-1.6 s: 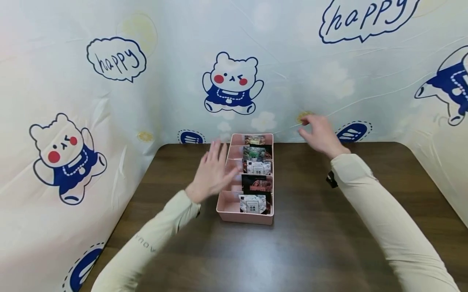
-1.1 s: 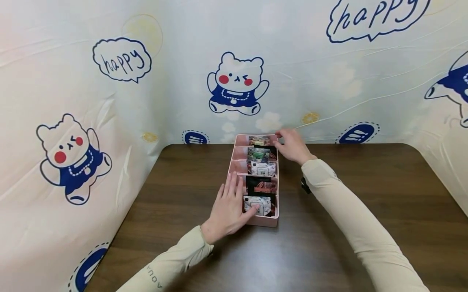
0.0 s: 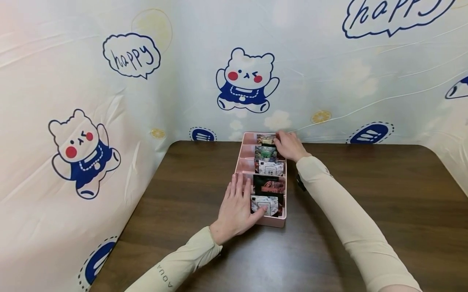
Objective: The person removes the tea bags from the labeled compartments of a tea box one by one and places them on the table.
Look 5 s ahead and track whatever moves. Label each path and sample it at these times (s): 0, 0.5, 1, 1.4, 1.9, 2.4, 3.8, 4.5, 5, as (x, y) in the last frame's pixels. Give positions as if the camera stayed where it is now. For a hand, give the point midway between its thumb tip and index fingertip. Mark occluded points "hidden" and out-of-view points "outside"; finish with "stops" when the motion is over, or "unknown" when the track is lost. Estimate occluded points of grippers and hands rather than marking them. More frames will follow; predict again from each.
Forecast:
tea bag with yellow label: (266, 140) (266, 140) (266, 142) (266, 142) (266, 141) (269, 139) (283, 130) (305, 139) (304, 152)
right hand: (268, 138) (269, 135) (268, 140) (268, 141) (268, 141) (271, 135) (287, 123) (310, 130) (308, 141)

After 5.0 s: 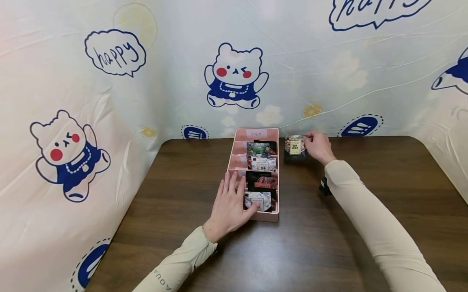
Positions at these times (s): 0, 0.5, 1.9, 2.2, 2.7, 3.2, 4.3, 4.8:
tea bag with yellow label: (295, 148) (294, 154) (293, 155) (292, 155) stops
right hand: (299, 136) (297, 146) (297, 148) (297, 147) (289, 142) (273, 139) (267, 145) (265, 147)

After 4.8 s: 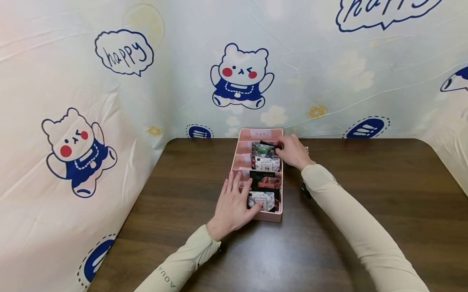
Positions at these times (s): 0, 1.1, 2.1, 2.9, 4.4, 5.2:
tea bag with red label: (271, 145) (271, 144) (272, 135) (280, 133) (324, 146) (332, 156)
right hand: (269, 147) (270, 144) (274, 129) (282, 124) (326, 134) (332, 143)

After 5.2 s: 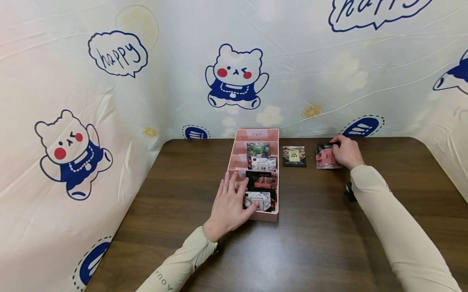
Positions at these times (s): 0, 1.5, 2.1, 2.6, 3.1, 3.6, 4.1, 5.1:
right hand: (327, 143) (324, 147) (326, 147) (314, 141) (285, 136) (269, 140) (263, 144) (261, 145)

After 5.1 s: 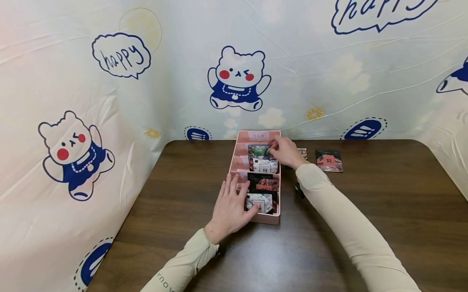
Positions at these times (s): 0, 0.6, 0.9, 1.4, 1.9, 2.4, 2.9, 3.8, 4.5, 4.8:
tea bag with green label: (259, 152) (259, 152) (259, 152) (260, 151) (263, 148) (267, 139) (278, 134) (310, 141) (338, 150) (348, 154)
right hand: (263, 146) (262, 150) (262, 151) (263, 149) (267, 143) (272, 134) (283, 126) (314, 132) (345, 139) (355, 141)

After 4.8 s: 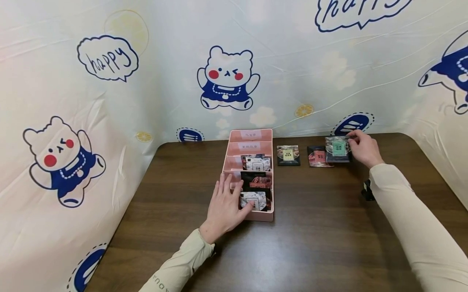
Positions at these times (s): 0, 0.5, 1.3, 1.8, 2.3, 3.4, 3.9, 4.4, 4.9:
tea bag with green label: (337, 149) (350, 155) stops
right hand: (343, 137) (356, 141) (359, 145) (359, 146) (359, 149) (294, 143) (261, 151) (255, 156) (255, 157)

